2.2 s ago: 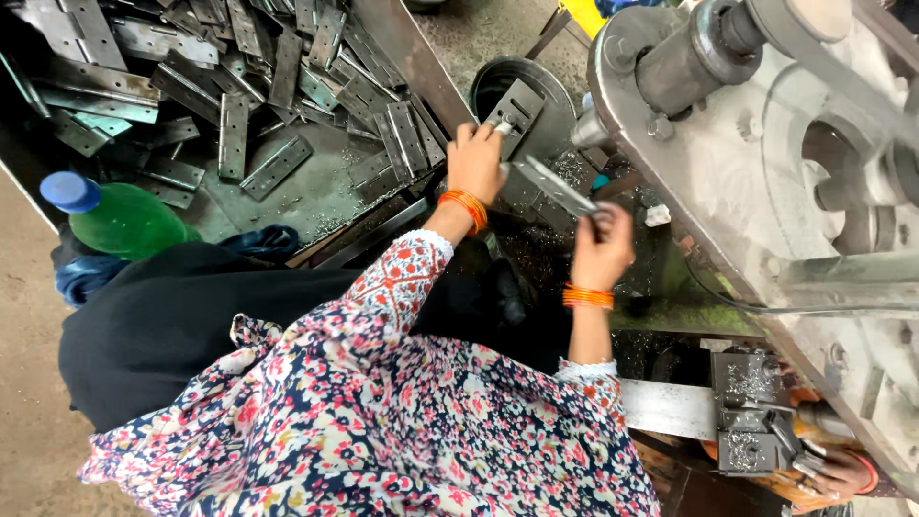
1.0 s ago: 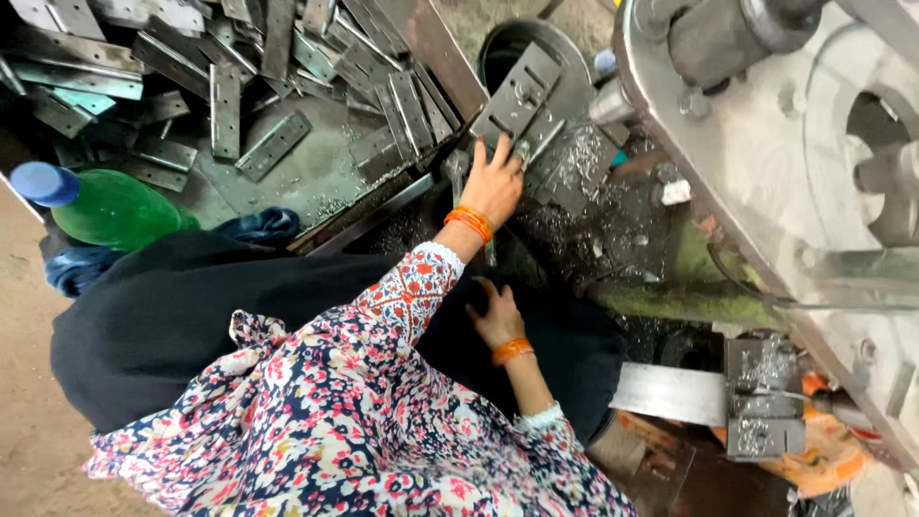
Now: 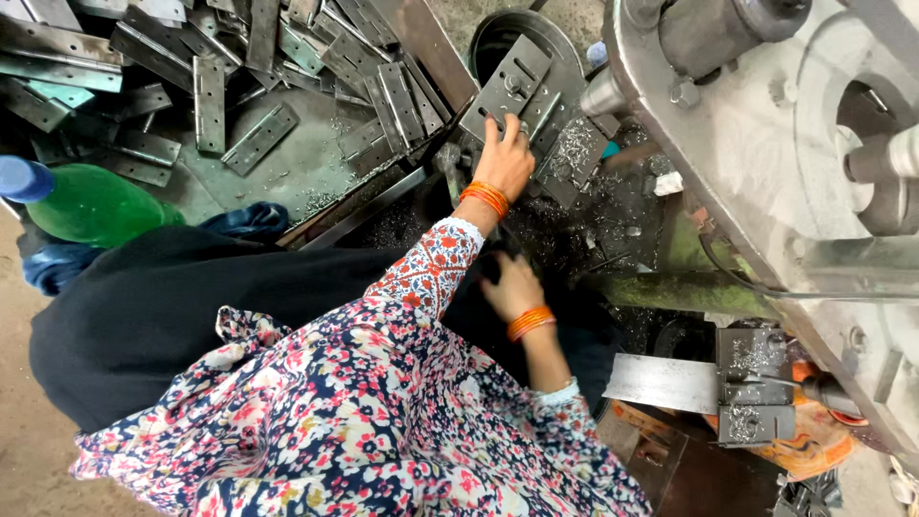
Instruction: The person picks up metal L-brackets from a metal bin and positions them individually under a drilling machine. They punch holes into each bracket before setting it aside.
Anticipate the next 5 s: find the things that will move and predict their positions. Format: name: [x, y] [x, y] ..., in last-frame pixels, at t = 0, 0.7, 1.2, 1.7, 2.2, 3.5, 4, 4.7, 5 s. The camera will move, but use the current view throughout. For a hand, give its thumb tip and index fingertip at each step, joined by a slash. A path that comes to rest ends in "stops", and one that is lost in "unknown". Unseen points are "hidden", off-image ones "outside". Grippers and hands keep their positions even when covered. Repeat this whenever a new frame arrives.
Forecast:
steel hinge bracket: [543, 118] [553, 118] [565, 111] [573, 90] [574, 97] [574, 97] [574, 97] hidden hidden
steel hinge bracket: [261, 139] [261, 139] [261, 139] [261, 139] [261, 139] [434, 102] [550, 133] stops
bent metal lever with black grip: [485, 234] [489, 243] [487, 252] [485, 237] [483, 220] [494, 214] [505, 231] stops
left hand: [522, 165]/[517, 156] [526, 161]/[523, 155] [530, 161]/[527, 151] [534, 141]/[530, 128] [359, 134]/[356, 111] [420, 121]/[401, 78] [516, 185]/[523, 164] [529, 172]/[524, 162] [524, 176]/[519, 163]
right hand: [480, 279]/[493, 255] [481, 283]/[495, 259] [474, 290]/[484, 266] [468, 292]/[472, 271] [489, 277]/[497, 255] [488, 271]/[497, 249] [492, 272]/[504, 247] [498, 255]/[515, 239] [498, 255]/[514, 238]

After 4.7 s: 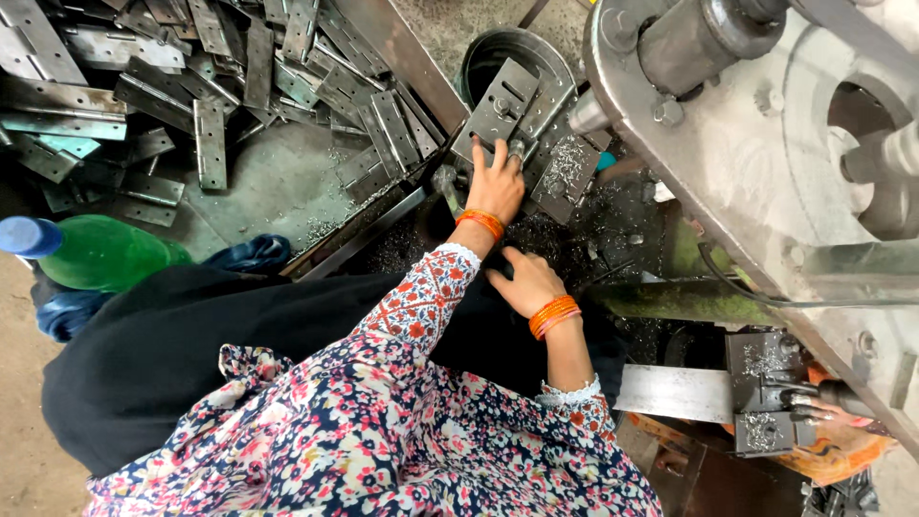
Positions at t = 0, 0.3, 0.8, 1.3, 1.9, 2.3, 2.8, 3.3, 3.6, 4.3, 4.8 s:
steel hinge bracket: [528, 148] [524, 151] [536, 133] [527, 148] [525, 144] [527, 133] [526, 130] [539, 115] [542, 116] [538, 122] [507, 194]
bent metal lever with black grip: [495, 248] [494, 251] [495, 258] [485, 254] [473, 268] [480, 255] [472, 270] stops
left hand: [514, 185]/[510, 176] [510, 190]/[505, 176] [521, 175]/[514, 164] [499, 191]/[496, 182] [501, 183]/[497, 174] [509, 171]/[506, 163] [512, 166]/[507, 154] [522, 150]/[517, 140] [522, 150]/[521, 135] [520, 153]/[516, 140] [475, 232]/[476, 215]
right hand: [487, 272]/[504, 255] [487, 273]/[503, 253] [478, 300]/[489, 272] [471, 305]/[481, 275] [454, 318]/[460, 293] [474, 293]/[486, 268] [455, 316]/[464, 289] [460, 302]/[470, 281] [468, 302]/[480, 274] [457, 316]/[468, 291] [464, 314]/[475, 285]

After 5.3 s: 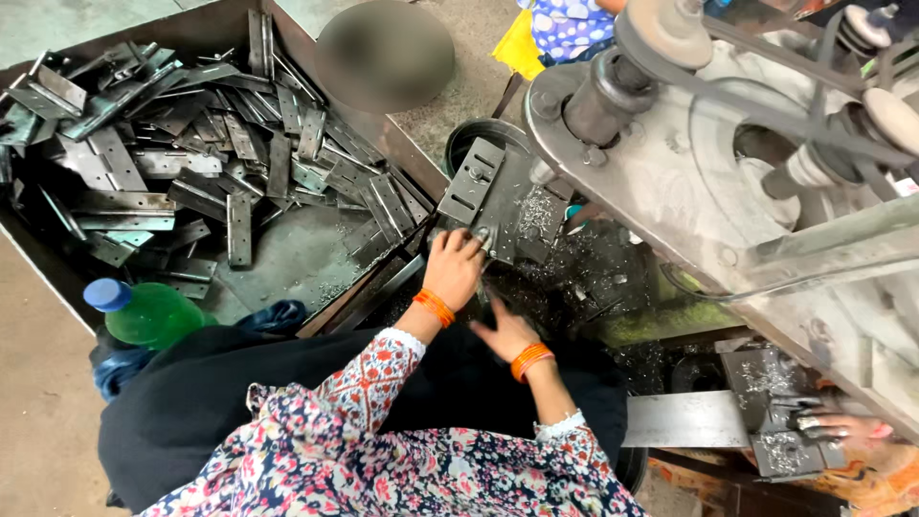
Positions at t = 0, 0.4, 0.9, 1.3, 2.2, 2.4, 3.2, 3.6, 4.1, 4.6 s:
steel hinge bracket: [495, 237] [522, 255] [497, 226] [501, 216] [504, 212] [502, 214] [501, 208] stops
left hand: [480, 264]/[480, 251] [492, 247]/[491, 239] [478, 268]/[483, 242] [480, 247]/[482, 238] [485, 244]/[484, 236] stops
right hand: [475, 326]/[494, 291] [539, 269]/[548, 263] [493, 272]/[496, 247] [479, 330]/[494, 298] [463, 355]/[469, 333] [464, 355]/[471, 330] [471, 340]/[476, 317] [466, 346]/[469, 328] [475, 332]/[481, 313] [468, 347]/[471, 325]

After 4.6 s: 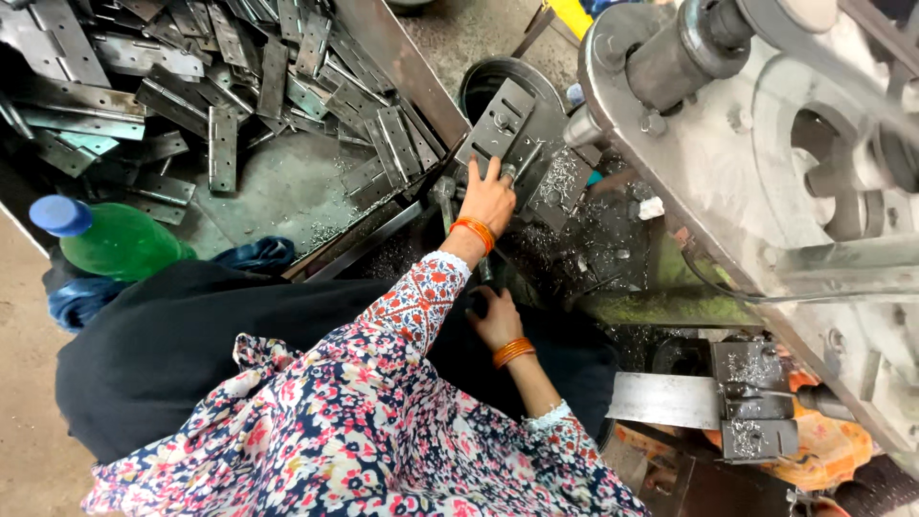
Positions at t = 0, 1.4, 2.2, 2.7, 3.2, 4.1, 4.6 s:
steel hinge bracket: [527, 162] [537, 146] [541, 139] [543, 133] [548, 130] [559, 132] [559, 132]
steel hinge bracket: [366, 182] [366, 182] [366, 182] [366, 182] [366, 182] [374, 157] [334, 154]
folded steel hinge bracket: [399, 142] [399, 142] [399, 142] [399, 142] [399, 142] [404, 136] [360, 177]
bent metal lever with black grip: [484, 267] [483, 273] [482, 274] [488, 263] [480, 274] [479, 235] [482, 243]
left hand: [506, 201]/[504, 196] [514, 186]/[512, 176] [515, 180]/[512, 173] [518, 174]/[515, 160] [516, 173]/[521, 156] [391, 169]/[361, 152] [325, 168]/[284, 153]
right hand: [469, 312]/[476, 289] [462, 315]/[468, 295] [461, 314]/[467, 297] [482, 300]/[492, 277] [463, 319]/[469, 299] [478, 292]/[489, 272] [480, 295]/[493, 274]

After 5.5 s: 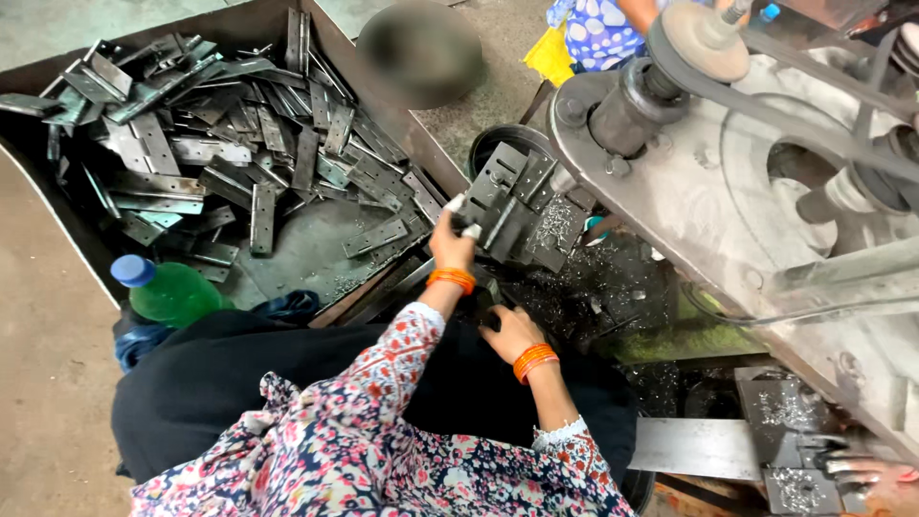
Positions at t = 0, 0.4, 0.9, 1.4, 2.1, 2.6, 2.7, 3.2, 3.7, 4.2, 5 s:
steel hinge bracket: [495, 223] [512, 208] [513, 208] [510, 190] [524, 196] [520, 191] [522, 194] [521, 200] [522, 201] [525, 192] [527, 186]
bent metal lever with black grip: [484, 297] [490, 301] [464, 280] [465, 274] [461, 271] [488, 292] [488, 291] [487, 288] [487, 288] [489, 289] [483, 319]
left hand: [474, 231]/[460, 203] [496, 259]/[495, 248] [507, 258]/[503, 251] [513, 260]/[508, 255] [506, 257]/[504, 251] [495, 242]/[494, 241] [494, 240]/[494, 239] [493, 237]/[492, 236] [491, 241]/[492, 239] [496, 247]/[497, 239] [501, 243]/[501, 234]
right hand: [480, 329]/[492, 308] [483, 331]/[496, 309] [484, 332]/[500, 309] [491, 337]/[504, 316] [480, 333]/[490, 308] [476, 329]/[486, 313] [475, 328]/[480, 318] [476, 326]/[483, 314] [477, 327]/[484, 317] [480, 327]/[496, 306] [465, 371]/[472, 349]

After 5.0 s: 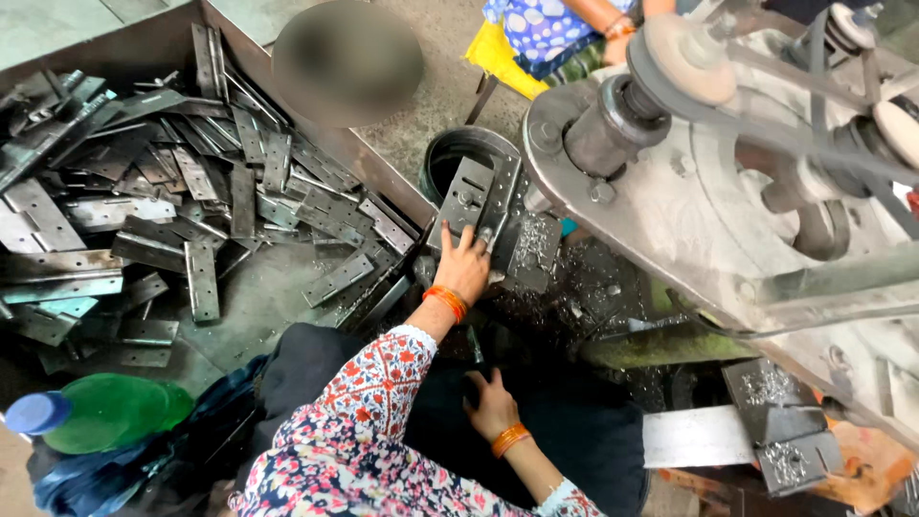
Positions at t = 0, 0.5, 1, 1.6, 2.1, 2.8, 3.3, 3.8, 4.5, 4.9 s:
steel hinge bracket: [503, 205] [502, 192] [496, 215] [498, 216] [501, 207] [502, 212] [501, 195] [506, 184] [497, 223] [486, 257]
bent metal lever with black grip: [474, 345] [481, 325] [480, 327] [474, 339] [478, 339] [479, 319] [479, 306] [470, 339] [483, 303] [478, 310]
left hand: [483, 266]/[480, 255] [492, 238]/[486, 232] [481, 252]/[479, 243] [482, 251]/[483, 235] [490, 240]/[488, 235] [486, 244]/[483, 233] [486, 220]/[481, 212] [491, 212]/[490, 202] [474, 262]/[471, 252] [462, 298]/[460, 289]
right hand: [465, 404]/[469, 378] [477, 378]/[485, 348] [474, 379]/[481, 349] [468, 397]/[471, 373] [467, 394]/[475, 365] [475, 366]/[485, 340] [477, 353]/[487, 326] [461, 391]/[464, 365] [476, 338]/[485, 322] [475, 345]/[485, 322]

